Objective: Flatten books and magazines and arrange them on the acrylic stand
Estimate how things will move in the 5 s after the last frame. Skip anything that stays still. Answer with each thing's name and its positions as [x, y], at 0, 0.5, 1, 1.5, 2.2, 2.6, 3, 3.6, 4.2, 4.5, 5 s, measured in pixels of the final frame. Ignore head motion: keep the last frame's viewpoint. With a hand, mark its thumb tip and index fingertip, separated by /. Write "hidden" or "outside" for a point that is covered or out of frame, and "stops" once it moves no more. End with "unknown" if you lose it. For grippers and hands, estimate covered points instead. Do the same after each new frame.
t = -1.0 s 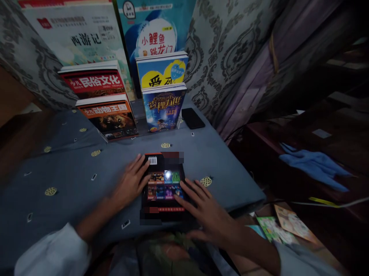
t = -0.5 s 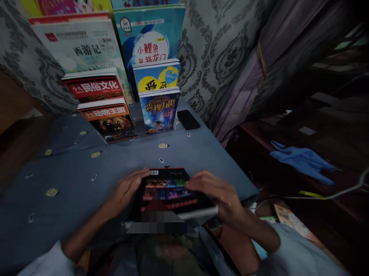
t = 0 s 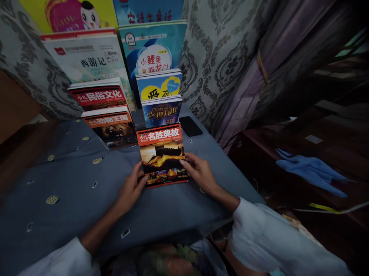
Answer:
red-topped book with sunset cover (名胜典故): [163, 156] [165, 168] stops
left hand: [148, 175]/[145, 162] [149, 176]/[151, 169] [149, 161]/[149, 151] [157, 157]/[157, 149] [171, 150]/[175, 144] [171, 152]/[176, 148] [172, 159]/[179, 155] [176, 174]/[184, 169] [182, 194]/[191, 188] [182, 199]/[192, 195] [156, 208]/[172, 195]
right hand: [180, 160]/[176, 155] [179, 167]/[177, 160] [178, 167]/[171, 159] [178, 167]/[170, 159] [178, 166]/[171, 159] [178, 166]/[170, 159] [177, 167]/[172, 162] [185, 190]/[180, 181] [192, 186]/[184, 181] [187, 189]/[177, 179] [190, 197]/[178, 186]

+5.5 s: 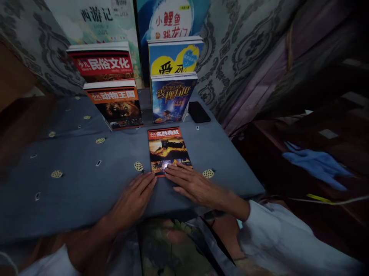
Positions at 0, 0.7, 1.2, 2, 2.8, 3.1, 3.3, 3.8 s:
red-topped book with sunset cover (名胜典故): [169, 151] [169, 151] [169, 151] [154, 161] [129, 150] [111, 117] [105, 96] [115, 103]
left hand: [148, 191]/[160, 177] [149, 191]/[159, 179] [151, 165]/[154, 153] unknown
right hand: [173, 188]/[162, 176] [153, 155]/[150, 142] [178, 155]/[177, 143] [167, 154]/[166, 152] [151, 158]/[145, 159] [139, 129]/[133, 128] [136, 102]/[128, 103] [140, 109]/[130, 109]

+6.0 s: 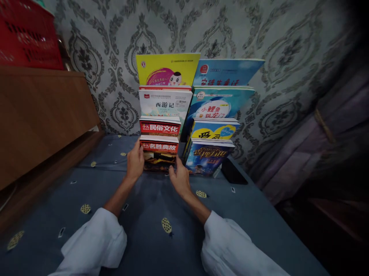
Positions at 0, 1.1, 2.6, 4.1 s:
left hand: [142, 146]/[144, 137] [156, 144]/[158, 136] [153, 99]/[152, 82] [203, 113]/[212, 104]
right hand: [171, 166]/[173, 153] [167, 149]/[167, 136] [174, 109]/[171, 88] [232, 112]/[224, 98]

